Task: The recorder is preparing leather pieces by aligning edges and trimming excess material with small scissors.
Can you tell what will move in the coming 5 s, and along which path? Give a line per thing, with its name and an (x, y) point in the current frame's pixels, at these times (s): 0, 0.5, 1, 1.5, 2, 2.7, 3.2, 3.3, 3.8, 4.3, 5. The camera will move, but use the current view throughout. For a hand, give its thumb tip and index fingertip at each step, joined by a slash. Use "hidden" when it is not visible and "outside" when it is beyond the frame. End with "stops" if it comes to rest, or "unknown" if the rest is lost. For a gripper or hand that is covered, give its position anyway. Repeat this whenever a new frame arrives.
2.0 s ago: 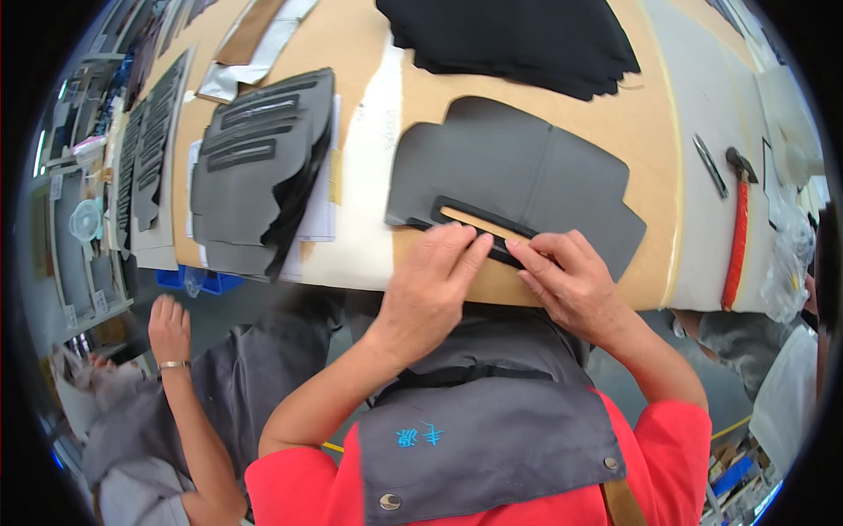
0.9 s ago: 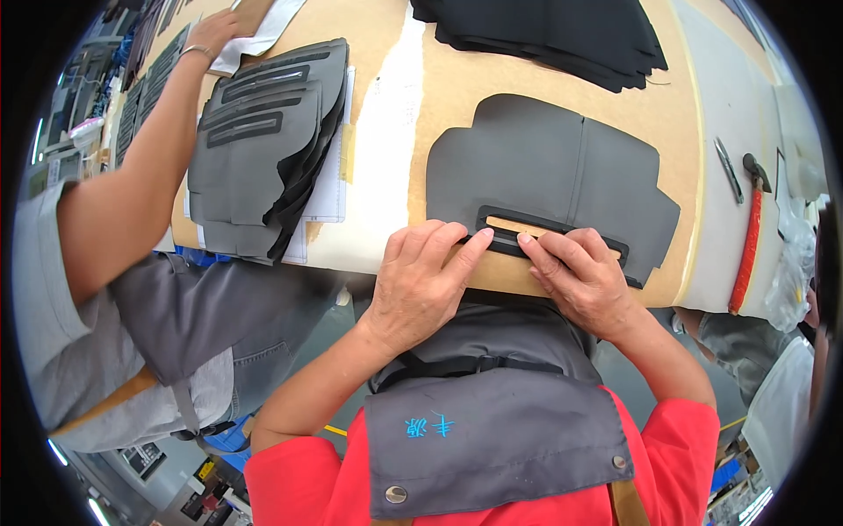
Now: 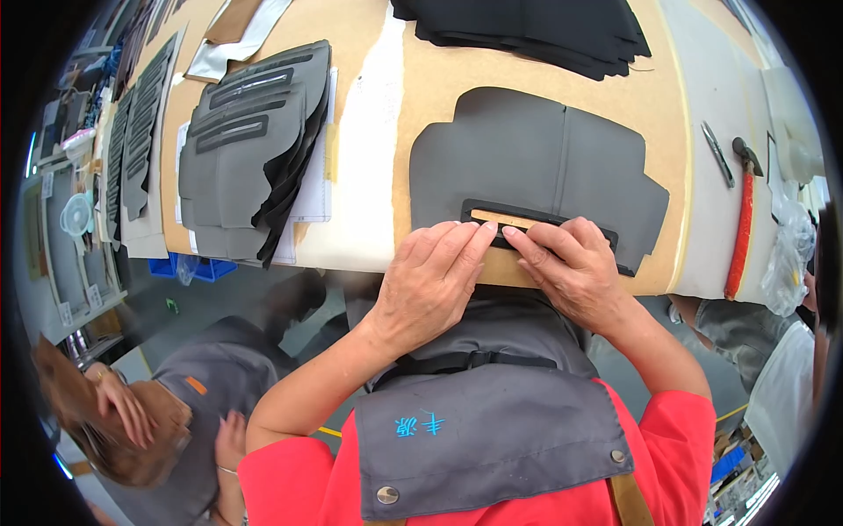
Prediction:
black and gray slotted leather panel: (540, 172) (541, 177) (543, 175) (542, 179) (541, 178) (550, 178) (547, 177) (542, 176) (544, 178) (552, 222) (543, 206)
left hand: (467, 266)/(498, 231) (463, 265)/(495, 235) (463, 263)/(485, 228) (428, 246)/(461, 219) (456, 213)/(450, 209) (475, 213)/(463, 205) (464, 211)/(455, 204) (460, 214)/(450, 205) (454, 218)/(447, 204) (470, 304)/(481, 250) (459, 169)/(458, 149)
right hand: (535, 258)/(512, 232) (568, 267)/(559, 239) (524, 266)/(508, 239) (529, 266)/(517, 235) (503, 250)/(483, 223) (508, 259)/(482, 234) (505, 257)/(480, 235) (503, 258)/(479, 236) (507, 264)/(483, 239) (602, 306)/(598, 284) (617, 158)/(615, 156)

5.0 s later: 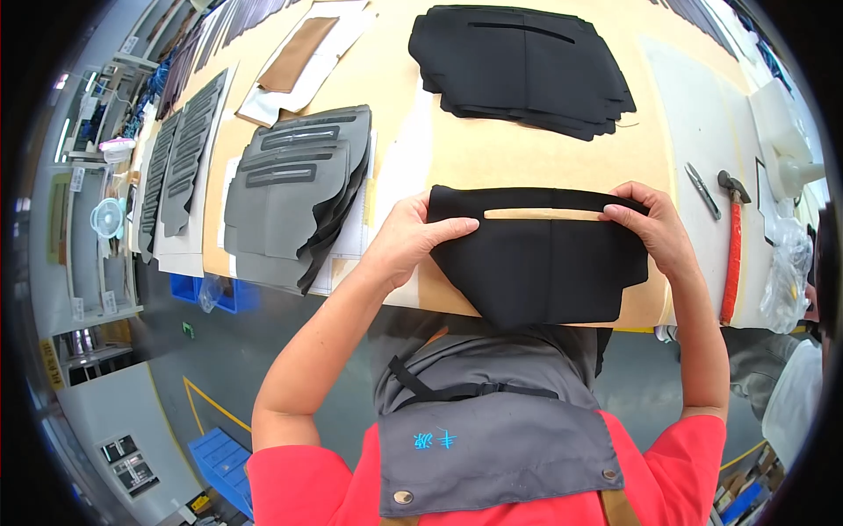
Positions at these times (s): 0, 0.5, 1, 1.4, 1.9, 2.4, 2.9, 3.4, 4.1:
black and gray slotted leather panel: (543, 252) (538, 252) (581, 210) (571, 226) (532, 243) (540, 241) (529, 90) (524, 65) (524, 65)
left hand: (473, 222)/(473, 205) (477, 211)/(476, 198) (518, 195)/(500, 169) (509, 196)/(498, 184) (464, 211)/(464, 194) (469, 211)/(471, 194) (438, 65)/(424, 48) (232, 437)/outside (312, 125)/(281, 92)
right hand: (607, 207)/(606, 205) (615, 208)/(609, 200) (646, 166)/(637, 157) (635, 191)/(624, 175) (606, 206)/(604, 188) (616, 198)/(615, 184) (615, 56)/(609, 47) (751, 379)/(764, 338) (623, 216)/(617, 182)

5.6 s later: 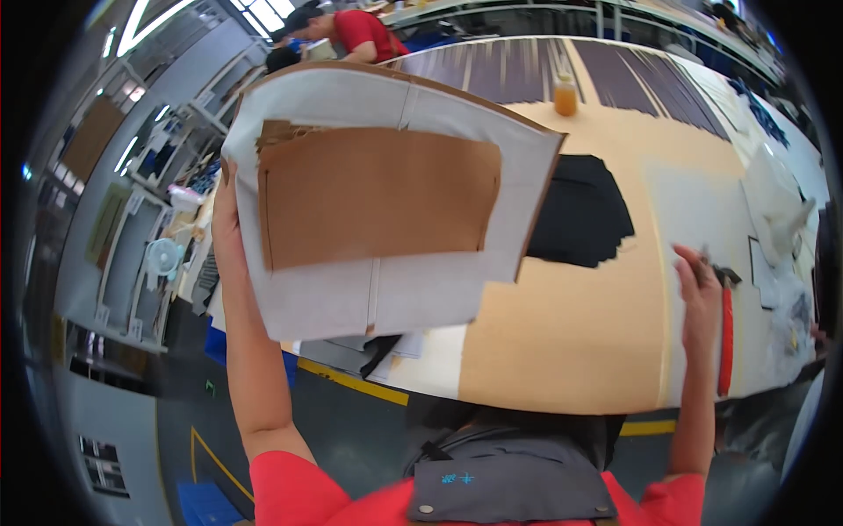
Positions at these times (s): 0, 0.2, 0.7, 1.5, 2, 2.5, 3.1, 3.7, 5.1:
brown zippered leather panel with white lining: (382, 204) (495, 310) (535, 344) (532, 363) (537, 368) (542, 368) (496, 345) (503, 352) (516, 329)
small metal scissors: (703, 260) (660, 288) (648, 306) (641, 307) (649, 307) (652, 306) (569, 465) (515, 452) (641, 340)
left hand: (232, 156)/(257, 132) (379, 247)/(395, 235) (566, 331)/(563, 302) (544, 409)/(567, 393) (543, 404)/(559, 382) (479, 348)/(473, 339) (447, 319)/(465, 304) (433, 313)/(465, 300) (559, 346)/(550, 343)
right hand: (680, 263)/(676, 247) (638, 281)/(623, 263) (625, 303)/(623, 302) (620, 307)/(620, 306) (628, 307)/(628, 303) (632, 306)/(634, 306) (555, 458)/(531, 453) (513, 452)/(491, 447) (615, 343)/(622, 323)

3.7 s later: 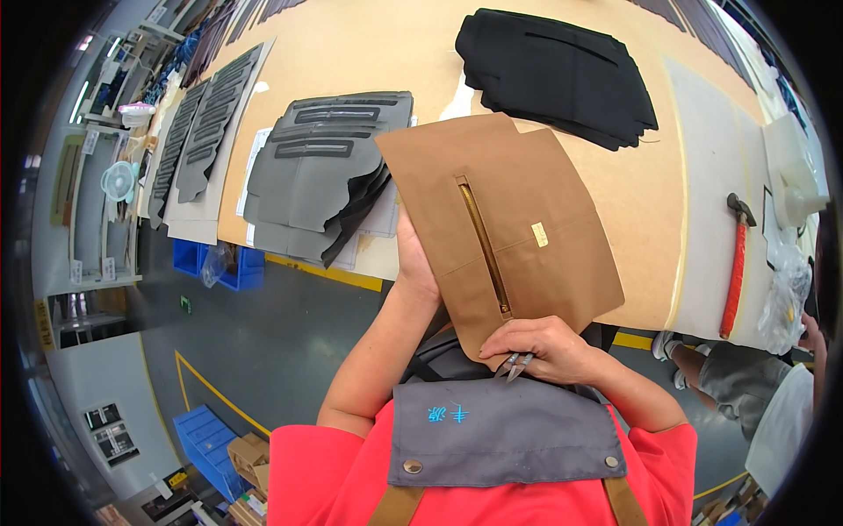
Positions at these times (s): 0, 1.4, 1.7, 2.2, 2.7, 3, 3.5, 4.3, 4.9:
brown zippered leather panel with white lining: (501, 237) (519, 211) (519, 216) (509, 215) stops
small metal scissors: (515, 364) (653, 251) (650, 263) (602, 230) (596, 250) (618, 268) (604, 280) (622, 259) (593, 250)
left hand: (416, 183)/(457, 167) (568, 238)/(558, 232) (558, 240)/(563, 230) (566, 237)/(573, 228) (572, 236)/(577, 228) (572, 236)/(577, 229) (569, 256)/(572, 249) (570, 254)/(572, 247) (567, 260)/(566, 249)
right hand: (507, 361)/(483, 354) (626, 248)/(633, 227) (629, 255)/(637, 231) (592, 232)/(597, 224) (607, 240)/(600, 233) (608, 250)/(598, 234) (605, 254)/(599, 247) (615, 257)/(605, 238) (610, 247)/(599, 237)

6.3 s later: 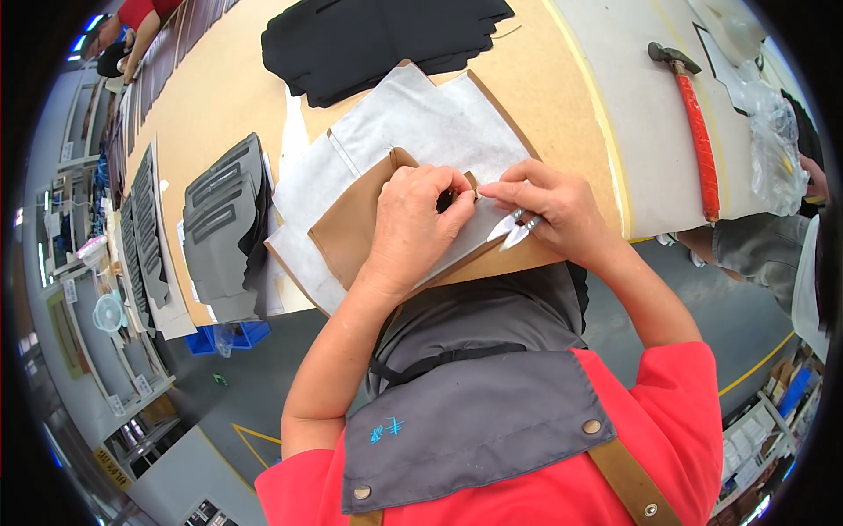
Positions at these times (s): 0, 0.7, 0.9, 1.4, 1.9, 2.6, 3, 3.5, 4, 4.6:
brown zippered leather panel with white lining: (395, 181) (400, 181) (401, 181) (400, 180) (408, 182) (402, 184) (401, 184) (404, 180) (396, 182) (388, 199)
small metal scissors: (515, 227) (507, 252) (507, 252) (505, 255) (506, 260) (515, 254) (510, 253) (506, 258) (503, 230) (524, 228)
left hand: (467, 196)/(459, 197) (459, 203)/(454, 199) (466, 201)/(457, 197) (465, 199)/(455, 199) (462, 202)/(456, 195) (460, 194)/(454, 188) (469, 200)/(457, 192) (467, 209)/(460, 196) (457, 221)/(452, 209) (457, 233)/(469, 209)
right hand: (514, 207)/(487, 190) (518, 227)/(491, 201) (516, 227)/(491, 202) (514, 228)/(487, 200) (515, 230)/(490, 204) (516, 227)/(487, 200) (515, 227)/(488, 199) (513, 230)/(487, 200) (505, 193)/(470, 182) (512, 200)/(494, 191)

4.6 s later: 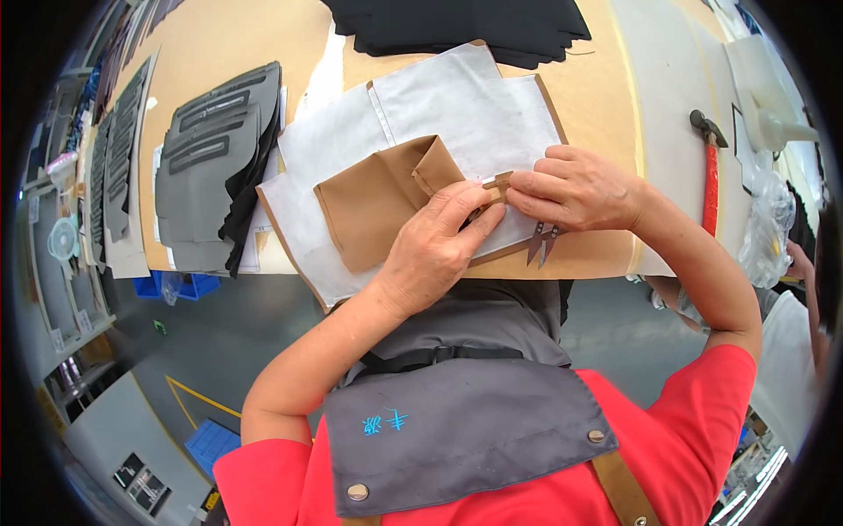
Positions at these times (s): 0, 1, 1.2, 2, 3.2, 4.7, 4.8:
brown zippered leather panel with white lining: (411, 174) (410, 177) (409, 176) (413, 180) (414, 177) (423, 166) (425, 164)
small metal scissors: (543, 239) (556, 213) (543, 226) (564, 177) (565, 184) (486, 272) (489, 278)
left hand: (475, 227)/(495, 206) (483, 237)/(507, 207) (484, 237)/(509, 203) (484, 242)/(511, 215) (481, 239)/(511, 202) (500, 177)/(491, 172) (499, 179)/(490, 173)
right hand: (536, 209)/(524, 195) (542, 198)/(529, 185) (538, 205)/(519, 192) (545, 171)/(547, 170) (549, 184)/(545, 170) (493, 242)/(496, 235) (491, 250)/(493, 237)

